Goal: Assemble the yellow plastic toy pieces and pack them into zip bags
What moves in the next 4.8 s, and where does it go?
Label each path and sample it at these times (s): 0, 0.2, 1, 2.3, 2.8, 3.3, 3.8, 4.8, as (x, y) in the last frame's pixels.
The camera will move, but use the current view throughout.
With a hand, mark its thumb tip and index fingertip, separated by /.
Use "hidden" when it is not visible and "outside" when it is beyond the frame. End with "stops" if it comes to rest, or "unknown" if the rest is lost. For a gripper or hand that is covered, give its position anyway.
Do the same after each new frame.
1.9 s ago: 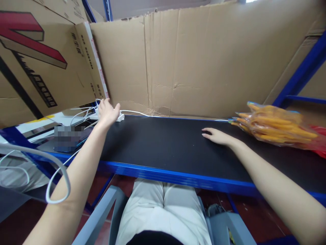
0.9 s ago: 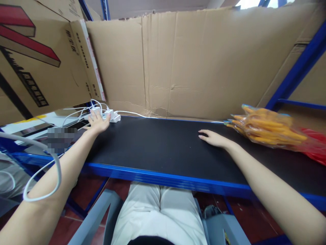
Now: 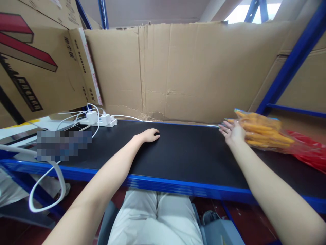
clear zip bag with colorful header: (256, 126) (256, 126) hidden (204, 130) (181, 133) (177, 130) (177, 130) (172, 127)
bunch of yellow plastic toy pieces: hidden hidden hidden (202, 130) (178, 134) (176, 130) (176, 130) (172, 129)
left hand: (159, 137)/(159, 133) (160, 136)/(160, 133) (160, 137)/(160, 133) (160, 137)/(160, 132) (161, 138)/(164, 135) (165, 139)/(165, 139) (168, 139)/(168, 138) (164, 132)/(163, 131)
right hand: (231, 121)/(226, 118) (241, 118)/(230, 114) unknown

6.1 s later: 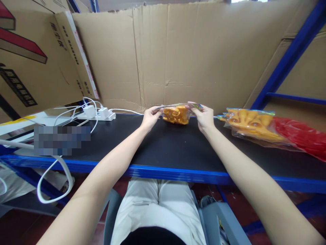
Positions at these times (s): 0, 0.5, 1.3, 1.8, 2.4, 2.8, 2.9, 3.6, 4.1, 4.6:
clear zip bag with colorful header: (177, 112) (176, 112) (170, 103) (168, 106) (172, 115) (174, 120) (175, 119) (173, 120) (168, 113) (172, 111)
bunch of yellow plastic toy pieces: (176, 115) (176, 116) (178, 122) stops
left hand: (164, 110)/(164, 108) (166, 112)/(167, 112) (146, 95)/(154, 93) (151, 100)/(153, 96) (159, 106)/(162, 107) (158, 108)/(157, 115) (158, 107)/(156, 115) (157, 108)/(156, 112) (149, 100)/(150, 102) (154, 100)/(151, 98)
right hand: (189, 106)/(190, 104) (189, 106)/(187, 107) (191, 115)/(181, 105) (190, 107)/(184, 117) (184, 109)/(184, 113) (193, 104)/(191, 112) unknown

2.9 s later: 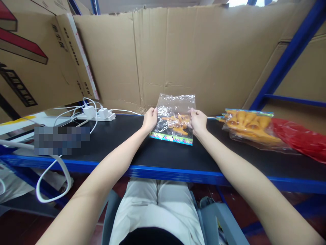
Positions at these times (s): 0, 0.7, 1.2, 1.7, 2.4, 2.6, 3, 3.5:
clear zip bag with colorful header: (174, 120) (172, 121) (167, 113) (171, 112) (182, 107) (178, 106) (131, 103) (124, 112)
left hand: (157, 108)/(156, 115) (156, 109)/(155, 112) (148, 101)/(150, 102) (153, 101)/(151, 99) (174, 126)/(186, 122) (163, 123)/(174, 120) (129, 119)/(136, 114) (133, 118)/(128, 119)

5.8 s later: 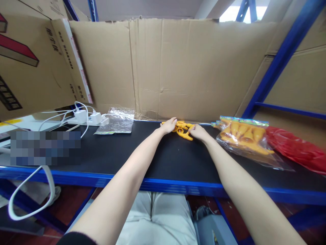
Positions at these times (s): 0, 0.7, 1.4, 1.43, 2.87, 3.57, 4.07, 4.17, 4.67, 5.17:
clear zip bag with colorful header: (244, 137) (244, 137) (244, 137) (244, 137) (241, 137) (166, 111) (163, 114) (163, 112) (167, 120) (170, 113)
bunch of yellow plastic toy pieces: (244, 136) (244, 136) (244, 136) (244, 136) (240, 139) (168, 113) (164, 114) (165, 114) (167, 122) (168, 120)
left hand: (177, 120)/(178, 118) (178, 127)/(179, 126) (173, 128)/(170, 127) (173, 128)/(170, 127) (182, 131)/(177, 124) (165, 118)/(159, 110) (159, 115)/(159, 108) (159, 114)/(158, 107) (160, 119)/(158, 120) (162, 107)/(161, 111)
right hand: (189, 131)/(190, 130) (199, 133)/(200, 131) (198, 124)/(198, 119) (201, 123)/(201, 118) (233, 116)/(234, 118) (170, 106)/(164, 102) (171, 112)/(166, 108) (173, 111)/(169, 108) (177, 120)/(177, 120) (180, 101)/(182, 104)

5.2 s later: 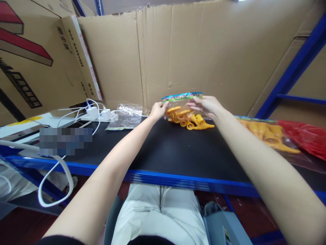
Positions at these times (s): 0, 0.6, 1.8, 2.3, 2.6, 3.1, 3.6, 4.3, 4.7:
clear zip bag with colorful header: (181, 108) (185, 96) (167, 110) (173, 116) (174, 116) (175, 121) (177, 120) (186, 109) (182, 104)
bunch of yellow plastic toy pieces: (178, 116) (178, 118) (173, 125) stops
left hand: (171, 102)/(170, 107) (170, 87)/(172, 88) (150, 102)/(154, 105) (157, 107)/(157, 116) (156, 109)/(158, 115) (158, 110)/(156, 118) (158, 109)/(158, 119) (158, 105)/(165, 117) (174, 124)/(174, 126)
right hand: (190, 96)/(192, 99) (200, 73)/(196, 77) (187, 108)/(189, 107) (186, 107)/(187, 114) (187, 112)/(189, 114) (190, 107)/(189, 111) (189, 107)/(193, 113) (204, 109)/(204, 111) (198, 114)/(198, 113)

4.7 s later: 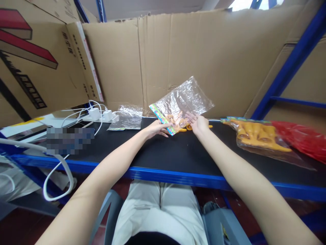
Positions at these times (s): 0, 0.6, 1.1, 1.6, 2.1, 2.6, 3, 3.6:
clear zip bag with colorful header: (181, 105) (181, 106) (185, 108) (184, 100) (124, 108) (127, 116) (130, 116) (127, 117)
left hand: (173, 124)/(173, 126) (170, 124)/(170, 125) (161, 122)/(158, 104) (161, 118)/(174, 110) (133, 125)/(134, 123) (132, 129)/(133, 127) (137, 131)/(136, 129) (142, 130)/(143, 127)
right hand: (196, 115)/(196, 114) (200, 108)/(203, 112) (203, 108)/(206, 112) (206, 101)/(205, 107) (192, 109)/(192, 112) (176, 131)/(175, 130) stops

